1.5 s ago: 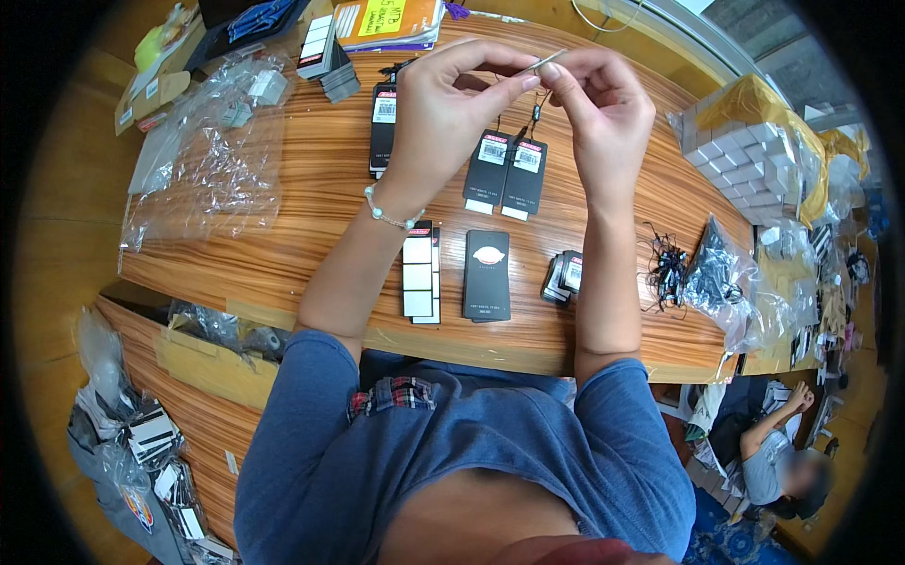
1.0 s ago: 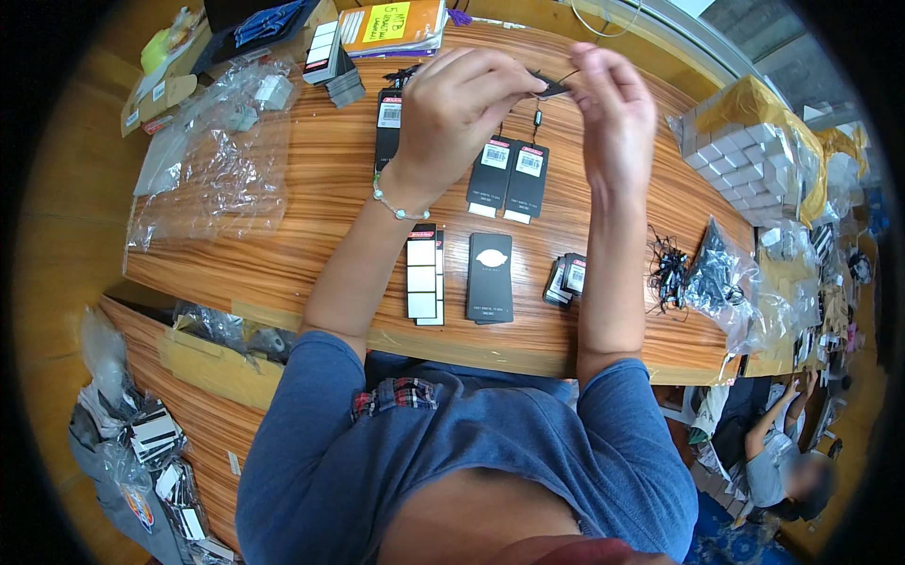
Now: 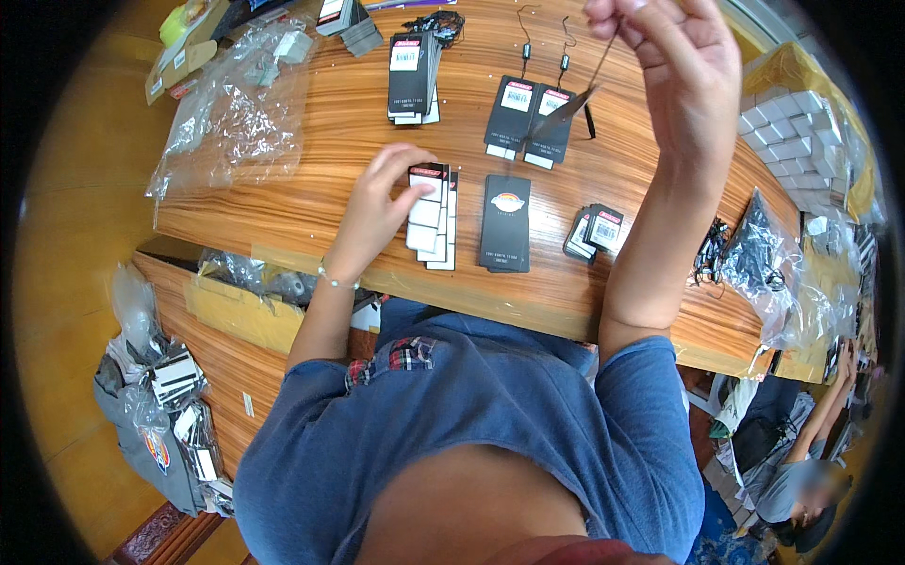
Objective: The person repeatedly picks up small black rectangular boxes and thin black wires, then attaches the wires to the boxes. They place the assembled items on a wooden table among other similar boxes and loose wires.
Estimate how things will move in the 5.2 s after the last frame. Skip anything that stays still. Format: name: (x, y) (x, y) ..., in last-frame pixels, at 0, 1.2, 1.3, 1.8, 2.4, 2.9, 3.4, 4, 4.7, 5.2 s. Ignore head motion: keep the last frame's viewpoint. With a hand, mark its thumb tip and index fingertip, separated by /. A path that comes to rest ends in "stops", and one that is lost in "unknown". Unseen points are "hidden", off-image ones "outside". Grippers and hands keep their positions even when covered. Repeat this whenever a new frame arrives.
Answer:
black hang tag with barcode label: (557, 120) (539, 89) (538, 84) (522, 66) (567, 75) (503, 50) (524, 95) (501, 61) (553, 64) (506, 98)
black string with seal: (595, 73) (554, 65) (556, 68) (580, 14) (599, 21) (528, 6) (519, 3) (517, 24) (619, 10) (574, 34)
white paneled tag: (426, 208) outside outside (498, 5) (520, 32) (502, 41) (509, 93) hidden hidden (491, 145)
left hand: (429, 188)/(428, 153) (524, 14)/(527, 0) (515, 8)/outside (518, 13)/(517, 8) (562, 49)/(549, 33) outside outside (499, 7)/outside (558, 27)/outside (518, 80)/(532, 48)
right hand: outside (546, 2)/outside outside (699, 2)/outside outside outside (542, 9)/outside (518, 19)/(537, 2) outside outside

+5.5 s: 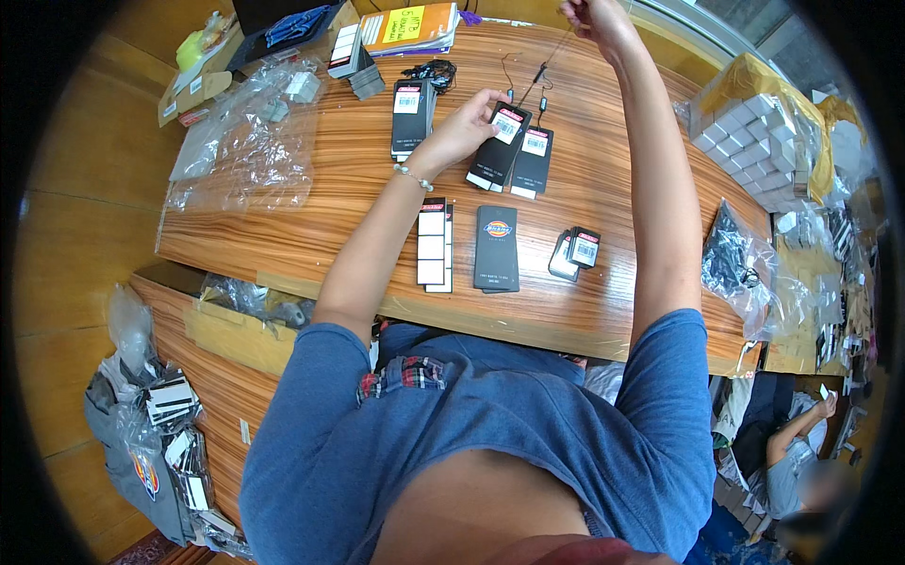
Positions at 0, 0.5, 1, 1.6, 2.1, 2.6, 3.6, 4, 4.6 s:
black string with seal: (540, 72) (519, 80) (513, 84) (521, 99) stops
black logo hang tag: (496, 247) (496, 247) (496, 247) (496, 247) (496, 247) (492, 245) (528, 243) (531, 234) (606, 242)
small barcode tag: (584, 249) (584, 249) (584, 249) (584, 249) (587, 248) (598, 250) (550, 242) (537, 221) (609, 240)
black string with seal: hidden hidden hidden hidden hidden hidden hidden (679, 251) (703, 200)
left hand: (499, 128)/(508, 104) (495, 135)/(498, 113) (457, 195)/(453, 153) (436, 243)/(429, 198) (492, 249)/(489, 196) (497, 240)/(495, 207) (523, 228)/(515, 213) (528, 214)/(532, 184) (601, 232)/(609, 226)
right hand: outside/(576, 5) outside/(529, 19) (506, 29)/(509, 39) (502, 218)/(511, 193) (589, 243)/(605, 225) (594, 248)/(606, 237) (549, 237)/(569, 215) (674, 257)/(684, 260) (692, 203)/(705, 183)

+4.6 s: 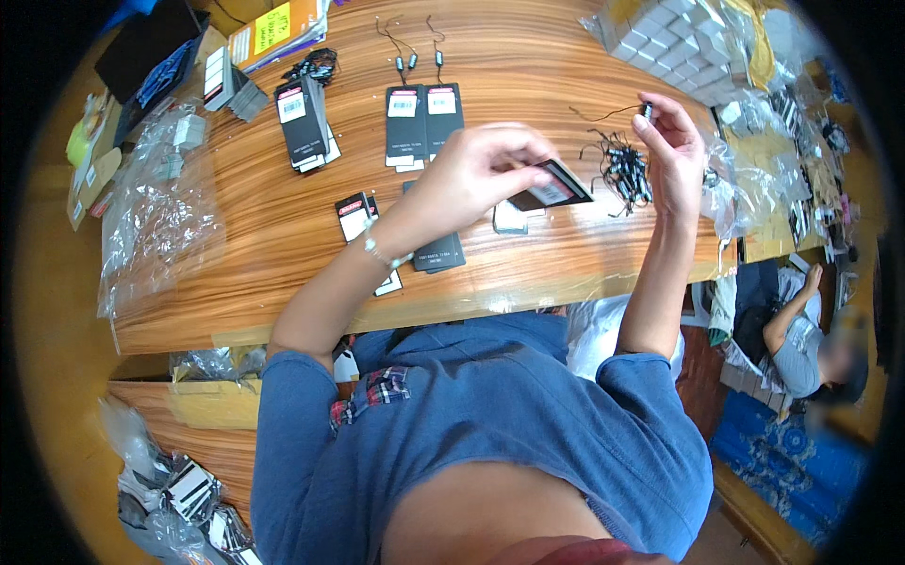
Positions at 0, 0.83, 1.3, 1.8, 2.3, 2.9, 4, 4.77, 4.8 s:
black logo hang tag: (550, 188) (468, 112) (391, 17) (386, 21) (383, 30) (384, 13) (431, 112) (439, 111) (422, 109)
small barcode tag: (553, 185) (470, 106) (386, 7) (379, 7) (382, 13) hidden hidden hidden hidden
black string with seal: (645, 113) (503, 38) (510, 37) (431, 18) (421, 45) (418, 96) (427, 45) (441, 60) (424, 60)
white paneled tag: (356, 226) (356, 226) (356, 226) (356, 226) (356, 226) (356, 226) (356, 226) (341, 204) (332, 197)
left hand: (541, 179)/(549, 168) (480, 98)/(481, 88) (387, 14)/outside (388, 9)/outside (394, 14)/(386, 8) (394, 25)/(386, 16) (384, 120)/(353, 71) (325, 190)/(314, 170) (316, 177)/(306, 159)
right hand: (633, 120)/(643, 95) outside outside (416, 4)/(422, 5) (416, 11)/(425, 11) (409, 13)/(414, 16) outside (398, 16)/outside (390, 25)/(380, 4)

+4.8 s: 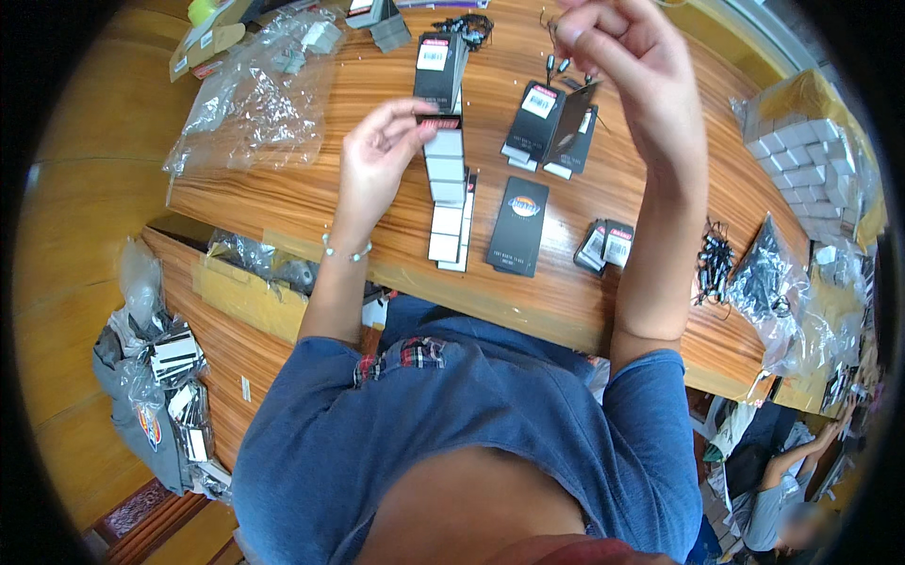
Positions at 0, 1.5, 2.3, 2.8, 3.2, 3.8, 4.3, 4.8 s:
black logo hang tag: (573, 121) (580, 82) (577, 86) (580, 80) (573, 75) (584, 86) (588, 78) (572, 69)
black string with seal: (590, 73) (592, 84) (626, 27) (647, 46) (647, 45) (575, 8) (572, 11) (566, 13)
white paneled tag: (444, 158) outside (597, 72) (607, 119) hidden hidden hidden hidden
left hand: (434, 131)/(431, 110) (561, 12)/(563, 1) (576, 40)/(588, 19) (595, 46)/(608, 56) (612, 55)/(605, 40) (581, 19)/outside (571, 17)/outside (566, 20)/(576, 6)
right hand: (571, 24)/outside (592, 7)/outside (730, 23)/(714, 12) (738, 23)/(734, 17) (753, 31)/(750, 20) (630, 11)/outside (609, 27)/outside (589, 20)/outside

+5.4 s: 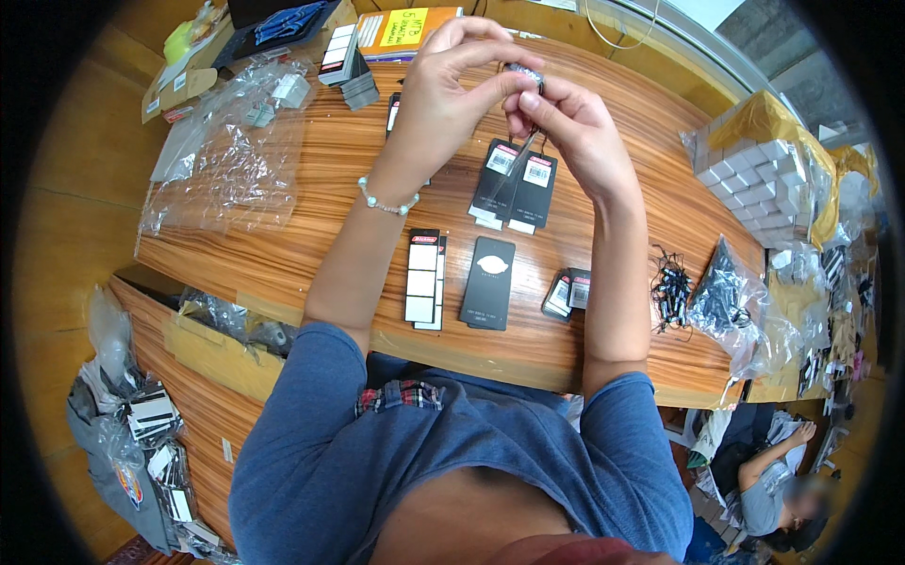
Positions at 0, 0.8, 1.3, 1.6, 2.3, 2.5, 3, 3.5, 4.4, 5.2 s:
black logo hang tag: (515, 165) (522, 166) (534, 185) (531, 187) (530, 195) stops
small barcode tag: hidden (535, 146) (540, 166) stops
black string with seal: (525, 73) (584, 102) (572, 115) (560, 119) (557, 133) stops
white paneled tag: hidden (493, 204) (514, 222) (513, 224) hidden hidden hidden hidden hidden hidden
black logo hang tag: (489, 282) (489, 282) (489, 282) (489, 282) (489, 282) (489, 282) (489, 282) (489, 282) (508, 287) (557, 160)
small barcode tag: (580, 290) (580, 290) (580, 290) (580, 290) (580, 290) (580, 290) (580, 290) (583, 290) (556, 300) (565, 150)
left hand: (525, 73)/(520, 49) (537, 142)/(545, 122) (542, 166)/(547, 147) (532, 166)/(533, 146) (430, 217)/(430, 194) (408, 242)/(405, 219) (447, 263)/(429, 206) (492, 284)/(495, 235) (513, 258)/(516, 241) (550, 97)/(552, 85)
right hand: (523, 94)/(507, 103) (611, 72)/(597, 76) (618, 75)/(602, 78) (596, 75)/(581, 78) (581, 88)/(594, 85) (600, 82)/(593, 77) (559, 226)/(561, 206) (577, 288)/(590, 273) (568, 288)/(580, 272) (685, 312)/(690, 309)

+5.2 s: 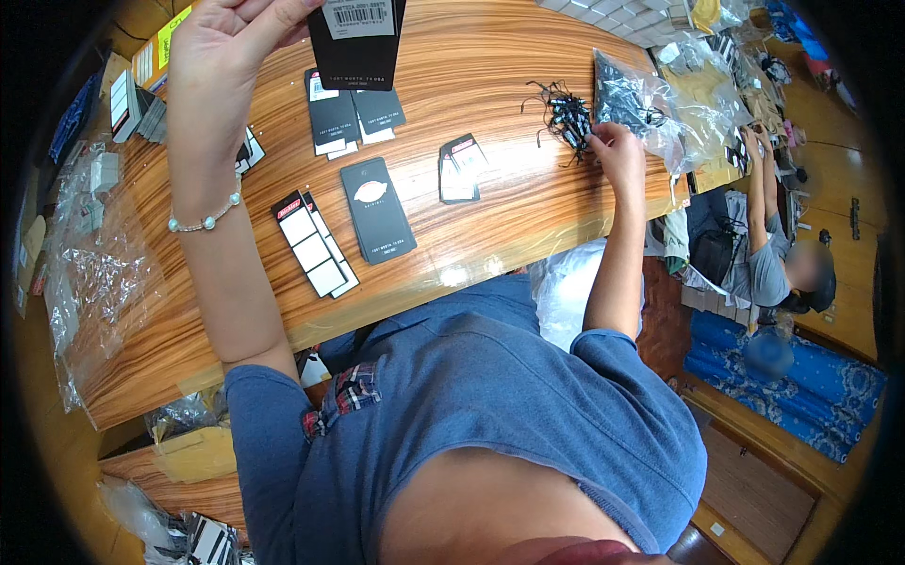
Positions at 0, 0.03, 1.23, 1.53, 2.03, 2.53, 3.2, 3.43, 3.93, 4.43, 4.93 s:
black logo hang tag: (356, 31) (356, 35) (447, 97) (415, 92) (373, 98) (363, 89) (368, 91) (343, 39) outside (280, 5) outside
small barcode tag: (358, 14) (357, 18) (451, 91) (422, 85) (380, 92) (372, 77) (378, 77) (346, 22) outside outside hidden
black string with seal: (585, 138) (584, 138) (494, 8) (477, 7) (432, 49) (413, 25) (423, 25) outside (319, 13) (332, 66) (330, 42)
left hand: outside outside (473, 62)/(477, 57) (443, 56)/(445, 47) (409, 60)/(420, 52) (390, 41)/(400, 31) (396, 40)/(406, 33) outside outside outside outside
right hand: (595, 136)/(599, 131) (594, 136)/(598, 131) (504, 13)/(498, 8) (483, 9)/(479, 3) (439, 56)/(436, 31) (550, 36)/outside outside outside outside outside outside

